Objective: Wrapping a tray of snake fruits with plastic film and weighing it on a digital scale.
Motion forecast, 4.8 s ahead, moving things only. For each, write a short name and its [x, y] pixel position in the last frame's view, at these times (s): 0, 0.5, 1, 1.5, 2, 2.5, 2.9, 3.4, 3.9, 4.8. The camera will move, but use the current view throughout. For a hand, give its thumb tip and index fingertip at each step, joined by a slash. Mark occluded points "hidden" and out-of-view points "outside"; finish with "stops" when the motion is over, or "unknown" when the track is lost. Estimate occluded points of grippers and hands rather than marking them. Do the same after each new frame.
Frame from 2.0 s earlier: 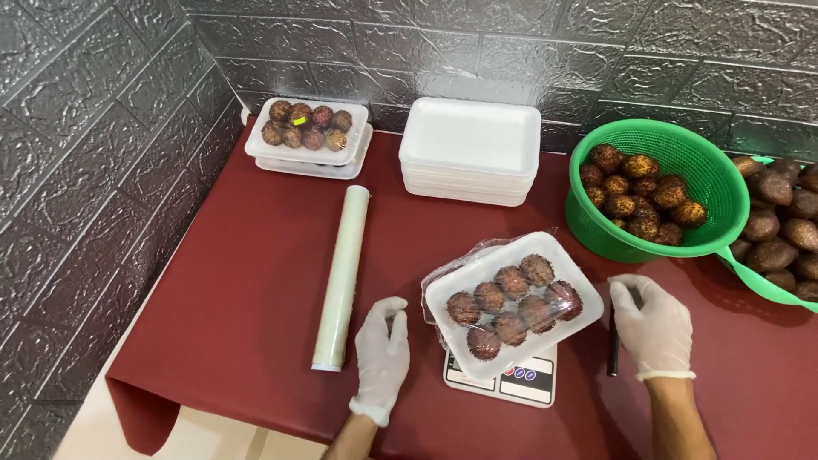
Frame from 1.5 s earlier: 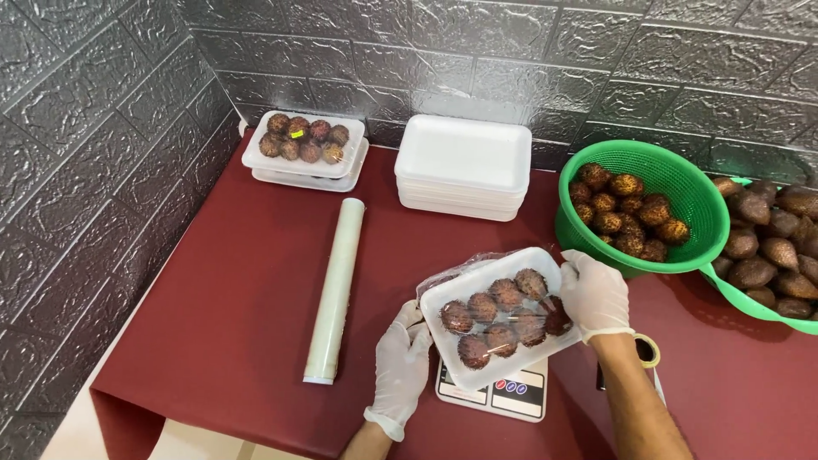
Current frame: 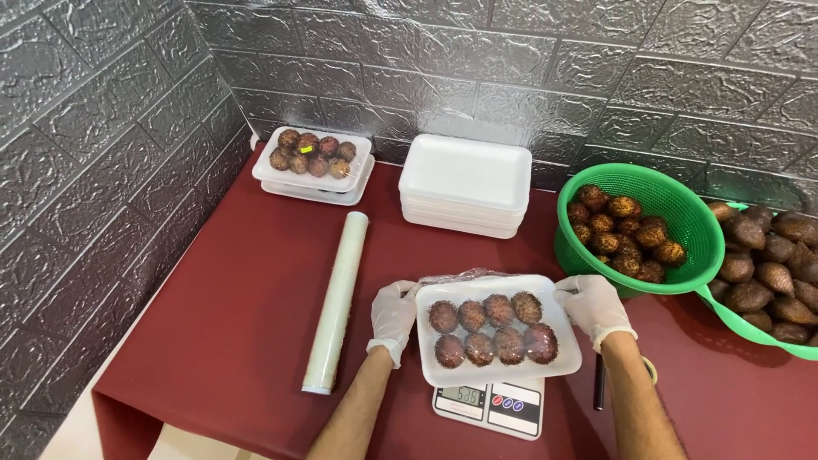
left hand: [415, 285]/[421, 288] [423, 281]/[424, 277] [429, 279]/[420, 286] [436, 278]/[433, 289] [432, 273]/[436, 279] [424, 268]/[429, 271] [421, 272]/[429, 280] [424, 278]/[437, 273] [427, 282]/[438, 276] [423, 279]/[431, 282]
right hand: [560, 297]/[554, 288] [560, 297]/[557, 283] [555, 299]/[552, 287] [541, 275]/[549, 281] [541, 275]/[539, 278] [551, 274]/[547, 281] [547, 279]/[542, 282] [548, 285]/[539, 265] [553, 286]/[532, 275] [550, 289]/[540, 285]

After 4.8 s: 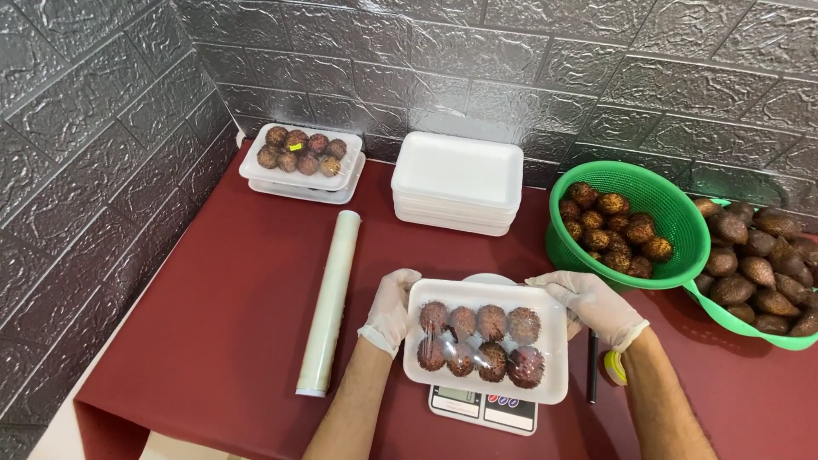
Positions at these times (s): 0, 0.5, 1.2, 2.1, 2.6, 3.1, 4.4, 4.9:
white foam tray of eight snake fruits in plastic film: [486, 340] [484, 339] [488, 337] [491, 334] [491, 332] [491, 331] [493, 320] [492, 322]
left hand: [416, 277]/[424, 280] [423, 279]/[424, 281] [427, 282]/[431, 277] [417, 283]/[419, 285] [418, 279]/[416, 282] [422, 276]/[423, 284] [426, 264]/[426, 268] [431, 264]/[433, 271]
right hand: [543, 286]/[533, 282] [543, 288]/[537, 298] [544, 290]/[542, 297] [545, 290]/[550, 279] [547, 287]/[553, 284] [553, 304]/[548, 302] [547, 291]/[543, 292] [546, 290]/[547, 297]

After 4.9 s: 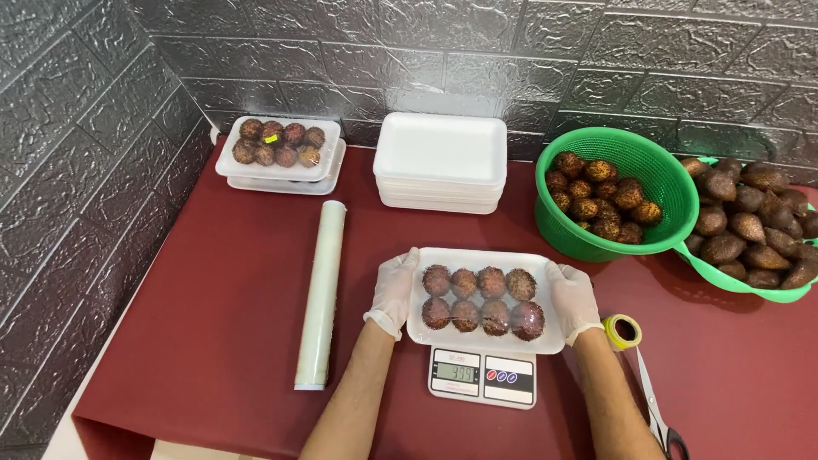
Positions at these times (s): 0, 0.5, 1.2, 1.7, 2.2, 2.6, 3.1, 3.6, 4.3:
left hand: [420, 248]/[423, 254] [416, 256]/[421, 256] [404, 284]/[402, 272] [413, 310]/[417, 296] [414, 308]/[419, 299] [408, 302]/[422, 295] [413, 300]/[421, 295] [413, 294]/[422, 283] [415, 262]/[420, 257]
right hand: [536, 264]/[539, 270] [544, 262]/[542, 266] [572, 296]/[568, 286] [558, 319]/[547, 308] [557, 321]/[547, 311] [566, 317]/[550, 310] [558, 317]/[546, 308] [556, 312]/[544, 295] [551, 272]/[544, 266]

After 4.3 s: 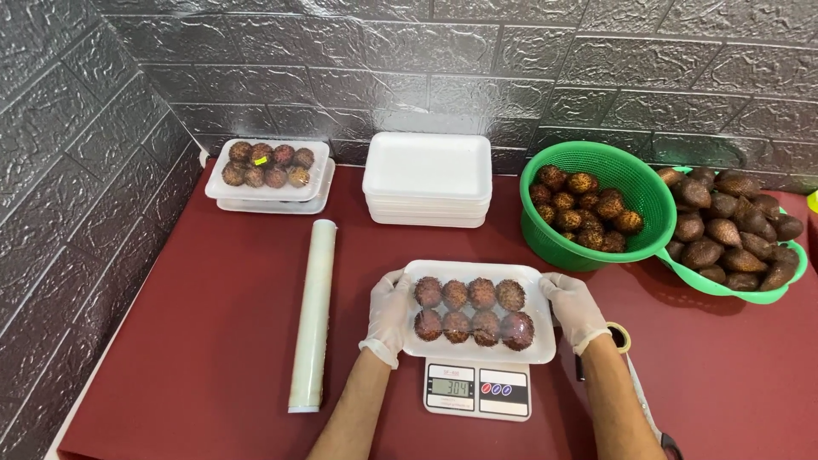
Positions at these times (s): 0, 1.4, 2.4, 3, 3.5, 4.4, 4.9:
left hand: [406, 277]/[410, 272] [406, 269]/[411, 266] [407, 268]/[411, 269] [408, 269]/[413, 260] stops

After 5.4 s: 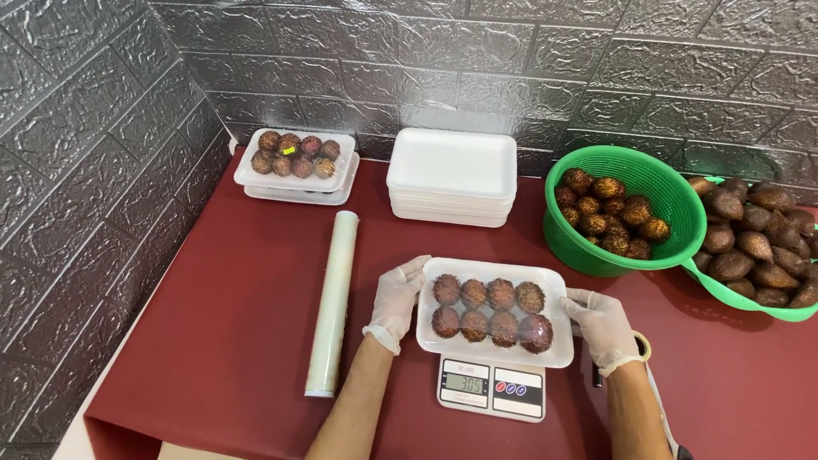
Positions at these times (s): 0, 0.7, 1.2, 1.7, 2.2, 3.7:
left hand: [425, 275]/[428, 258] [427, 270]/[435, 251] [428, 272]/[432, 259] [425, 270]/[434, 258] [425, 270]/[434, 258] [422, 356]/[419, 311]
right hand: [560, 300]/[556, 293] [565, 287]/[558, 278] [558, 294]/[552, 284] [565, 296]/[558, 287] [558, 299]/[552, 291] [566, 323]/[559, 308]

